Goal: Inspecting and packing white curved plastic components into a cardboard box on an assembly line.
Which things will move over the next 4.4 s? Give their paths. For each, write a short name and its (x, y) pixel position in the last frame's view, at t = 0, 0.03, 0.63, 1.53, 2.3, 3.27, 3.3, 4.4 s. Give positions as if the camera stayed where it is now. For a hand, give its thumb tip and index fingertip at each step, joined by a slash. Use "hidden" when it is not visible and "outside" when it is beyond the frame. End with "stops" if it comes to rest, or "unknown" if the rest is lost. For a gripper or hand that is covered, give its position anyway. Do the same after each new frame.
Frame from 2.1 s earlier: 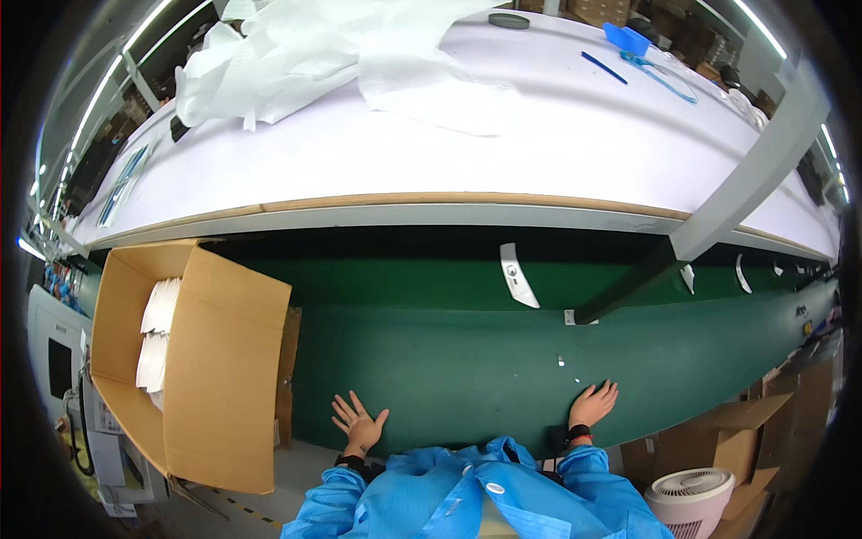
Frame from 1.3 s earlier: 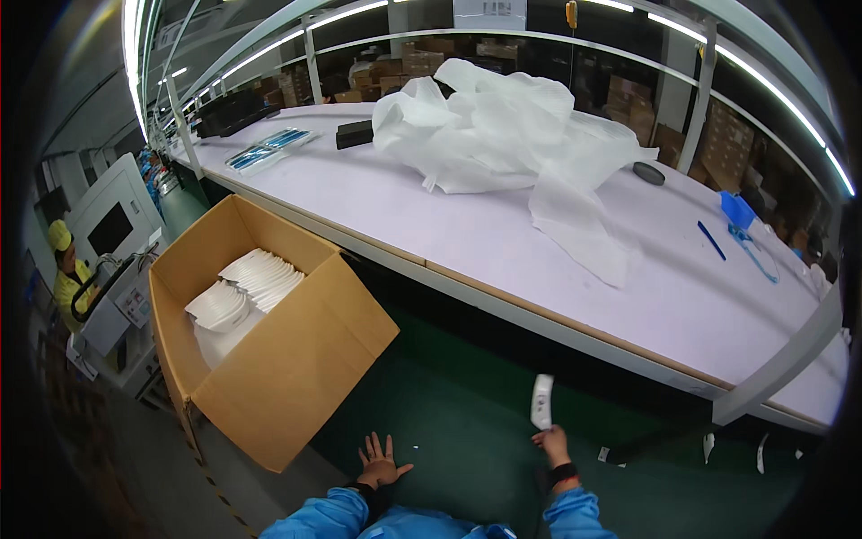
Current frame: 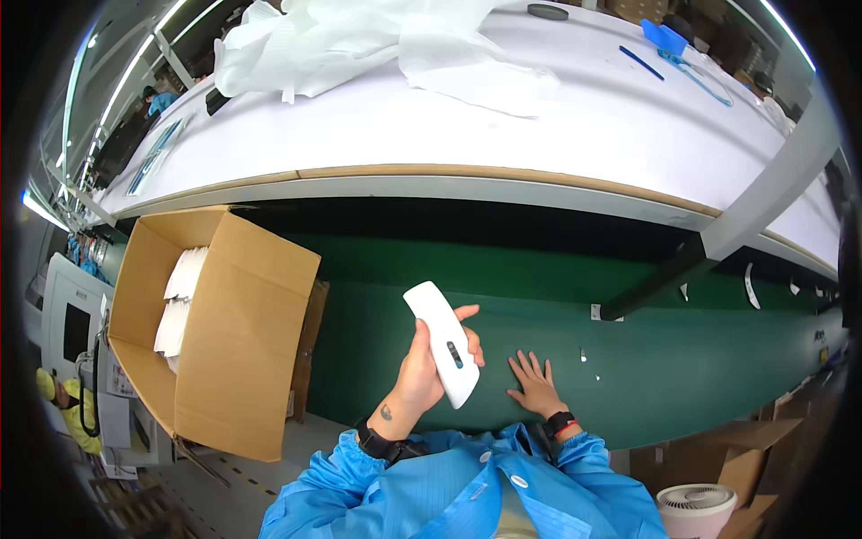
white curved plastic component: (444, 344) (445, 344) (479, 365) (394, 402) (422, 383) (477, 354) (476, 352) (467, 345)
white curved plastic component: (684, 290) (684, 290) (684, 290) (684, 290) (684, 290) (684, 290) (684, 290) (503, 309)
left hand: (414, 314)/(476, 309) (416, 315)/(475, 309) (463, 344)/(484, 334) (424, 363)/(452, 345) (426, 354)/(447, 329) (466, 347)/(472, 338) (465, 346)/(473, 339) (464, 341)/(461, 328)

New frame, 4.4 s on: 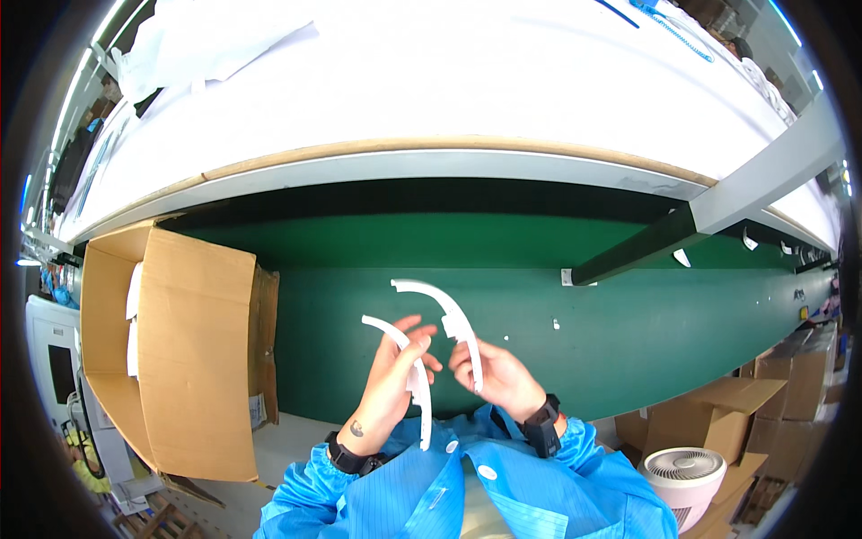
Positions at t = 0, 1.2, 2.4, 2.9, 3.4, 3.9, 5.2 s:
white curved plastic component: (415, 367) (416, 371) (394, 383) (400, 388) (399, 391) (402, 390) (413, 382)
white curved plastic component: (455, 321) (435, 356) (541, 371) (559, 377) (554, 397) (549, 393) (448, 361)
left hand: (421, 337)/(418, 317) (416, 335)/(419, 322) (375, 330)/(403, 331) (381, 333)/(410, 338) (382, 338)/(410, 344) (390, 338)/(413, 346) (393, 335)/(415, 321)
right hand: (474, 333)/(459, 337) (472, 356)/(439, 364) (619, 412)/(488, 387) (635, 438)/(507, 373) (622, 453)/(501, 379) (613, 451)/(502, 374) (434, 369)/(439, 321)

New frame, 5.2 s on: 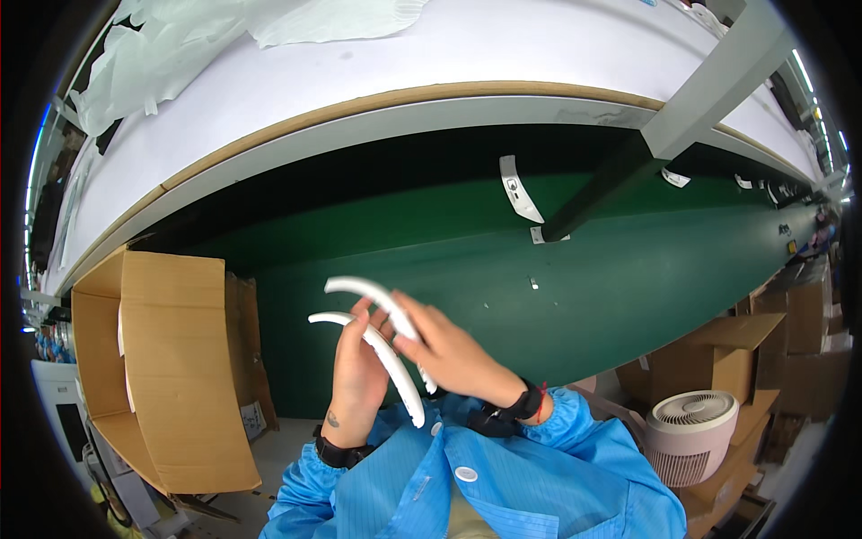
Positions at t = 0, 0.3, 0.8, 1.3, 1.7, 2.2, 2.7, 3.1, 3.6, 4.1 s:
white curved plastic component: (388, 357) (380, 360) (363, 367) (356, 340) (381, 312) (395, 309) (394, 317) (370, 360) (378, 345) (389, 336)
white curved plastic component: (397, 317) (390, 355) (373, 363) (367, 333) (397, 302) (411, 303) (407, 312) (376, 357) (385, 341) (394, 334)
white curved plastic component: (517, 191) (517, 191) (486, 189) (442, 220) (457, 231) (419, 282) (427, 286) (396, 352) (407, 328) (415, 323)
left hand: (359, 311)/(380, 296) (363, 317)/(376, 309) (345, 324)/(372, 312) (349, 290)/(364, 295) (404, 262)/(414, 255) (412, 265)/(406, 244) (418, 281)/(419, 269) (382, 341)/(363, 329) (396, 345)/(371, 325) (401, 350)/(381, 327)
right hand: (404, 339)/(402, 291) (409, 331)/(400, 323) (490, 216)/(509, 198) (458, 290)/(440, 234) (470, 343)/(460, 248) (433, 382)/(437, 273) (436, 374)/(427, 294) (454, 328)/(446, 302) (489, 306)/(510, 274) (526, 290)/(545, 276)

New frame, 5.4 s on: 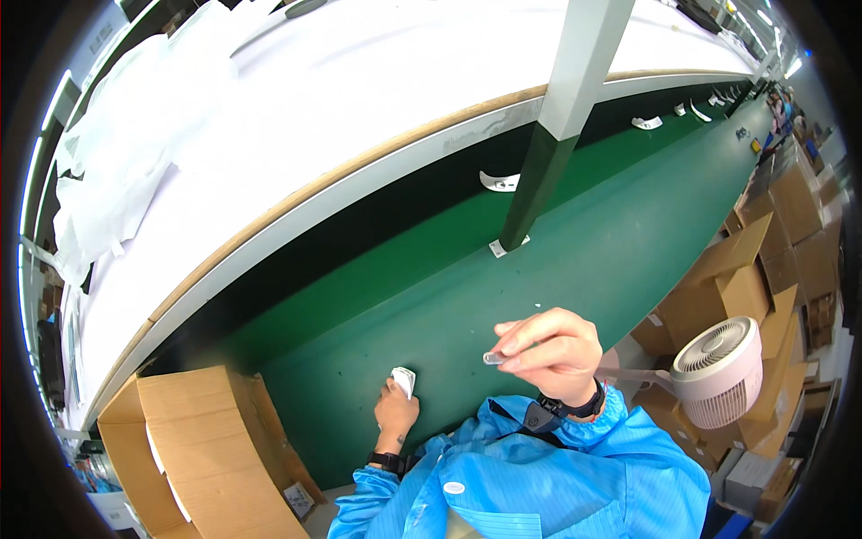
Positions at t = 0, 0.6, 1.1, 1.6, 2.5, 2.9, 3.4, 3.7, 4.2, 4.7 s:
white curved plastic component: (501, 182) (501, 182) (501, 182) (501, 182) (501, 182) (501, 182) (501, 182) (501, 182) (337, 241) (223, 268)
small gray translucent insert: (494, 358) (495, 373) (488, 375) (475, 363) (493, 372) (499, 375) (491, 311) (488, 297) (487, 294) (484, 289)
right hand: (501, 366)/(504, 363) (501, 384)/(503, 381) (493, 390)/(494, 385) (482, 382)/(482, 374) (482, 386)/(489, 382) (483, 371)/(498, 364) (460, 324)/(464, 323) (490, 297)/(493, 292) (408, 249)/(412, 222) (383, 305)/(376, 292)

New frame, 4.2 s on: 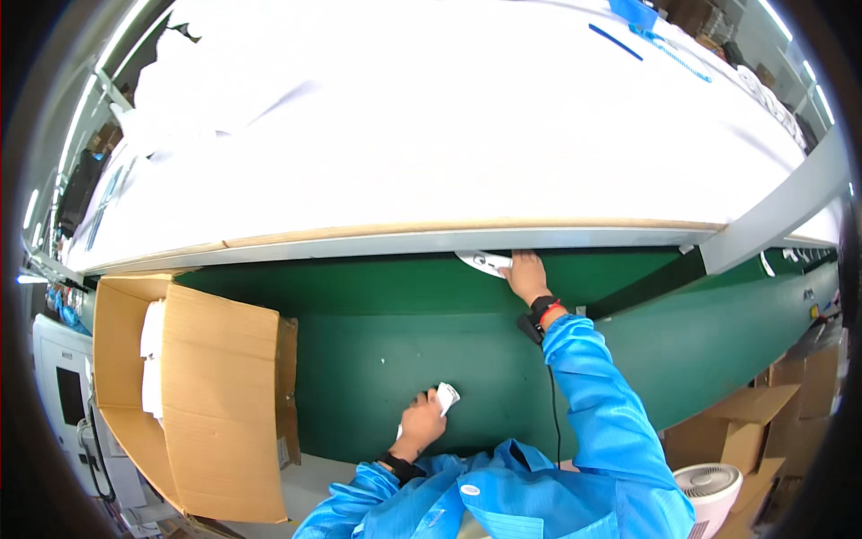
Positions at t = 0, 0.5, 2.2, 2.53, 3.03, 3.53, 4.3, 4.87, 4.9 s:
white curved plastic component: (439, 402) (437, 401) (403, 440) (417, 420) (420, 417) (430, 404) (428, 422) stops
white curved plastic component: (443, 398) (441, 397) (418, 434) (433, 413) (436, 409) (443, 398) (439, 422) stops
white curved plastic component: (448, 395) (447, 394) (440, 425) (449, 405) (450, 401) (456, 393) (449, 420) stops
white curved plastic component: (490, 263) (468, 290) (545, 386) (472, 376) (467, 393) (473, 392) (463, 419) stops
white curved plastic component: (728, 279) (728, 279) (728, 279) (728, 279) (728, 279) (728, 279) (728, 279) (621, 260) (621, 262)
left hand: (439, 415)/(431, 395) (440, 415)/(430, 394) (437, 440)/(441, 378) (452, 406)/(448, 364) (455, 398)/(447, 349) (465, 391)/(463, 357) (448, 400)/(450, 392) stops
right hand: (501, 272)/(516, 249) (468, 322)/(464, 304) (578, 418)/(523, 359) (474, 432)/(497, 363) (481, 434)/(480, 371) (474, 445)/(485, 375) (547, 281)/(561, 270) (582, 258)/(579, 258) (582, 261)/(580, 262)

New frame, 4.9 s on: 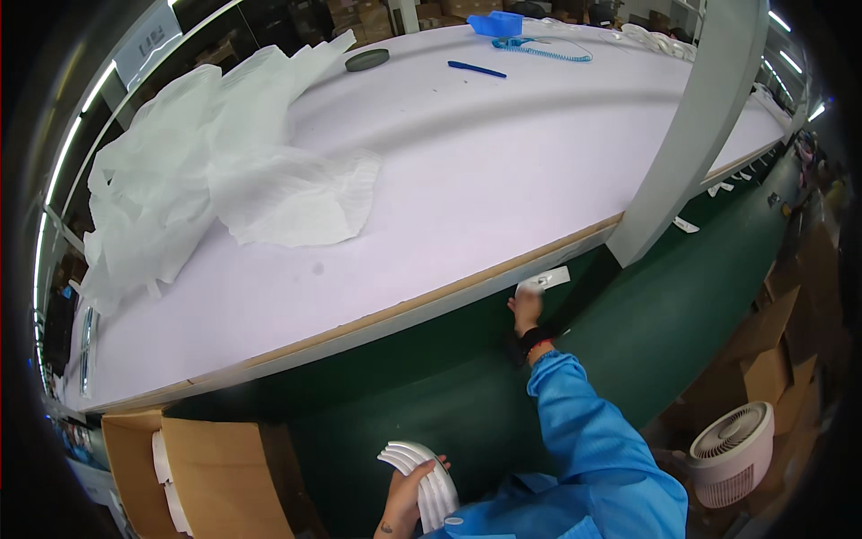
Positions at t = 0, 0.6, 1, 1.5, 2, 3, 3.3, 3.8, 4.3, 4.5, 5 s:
white curved plastic component: (415, 481) (384, 461) (387, 489) (407, 498) (415, 489) (463, 469) (468, 445) outside (174, 525) (186, 519) (192, 510)
white curved plastic component: (424, 477) (393, 453) (397, 481) (419, 491) (426, 483) (473, 464) (473, 438) (231, 538) (171, 519) (184, 513) (190, 504)
white curved plastic component: (434, 473) (401, 445) (406, 473) (430, 483) (436, 478) (482, 460) (478, 432) (229, 535) (169, 514) (182, 508) (189, 499)
white curved plastic component: (442, 469) (410, 436) (417, 460) (443, 474) (446, 472) (491, 455) (484, 424) (228, 531) (168, 509) (181, 503) (189, 494)
white curved plastic component: (544, 280) (416, 417) (421, 479) (452, 515) outside (456, 513) (447, 493) hidden (160, 520) (170, 510) (177, 494)
left hand: (431, 463)/(429, 454) (389, 432)/(388, 412) (401, 464)/(397, 433) (428, 479)/(426, 443) (435, 464)/(433, 445) (464, 445)/(440, 441) (495, 463)/(448, 429) outside/(208, 526) (182, 528)/(152, 508) (206, 530)/(179, 511) (220, 519)/(191, 501)
right hand: (521, 286)/(520, 288) (482, 427)/(469, 394) (489, 471)/(474, 429) (498, 454)/(467, 442) (469, 479)/(458, 440) (489, 423)/(460, 426) (493, 411)/(467, 409) (466, 443)/(441, 430) (473, 421)/(465, 412) (504, 412)/(497, 404) (489, 419)/(486, 414)

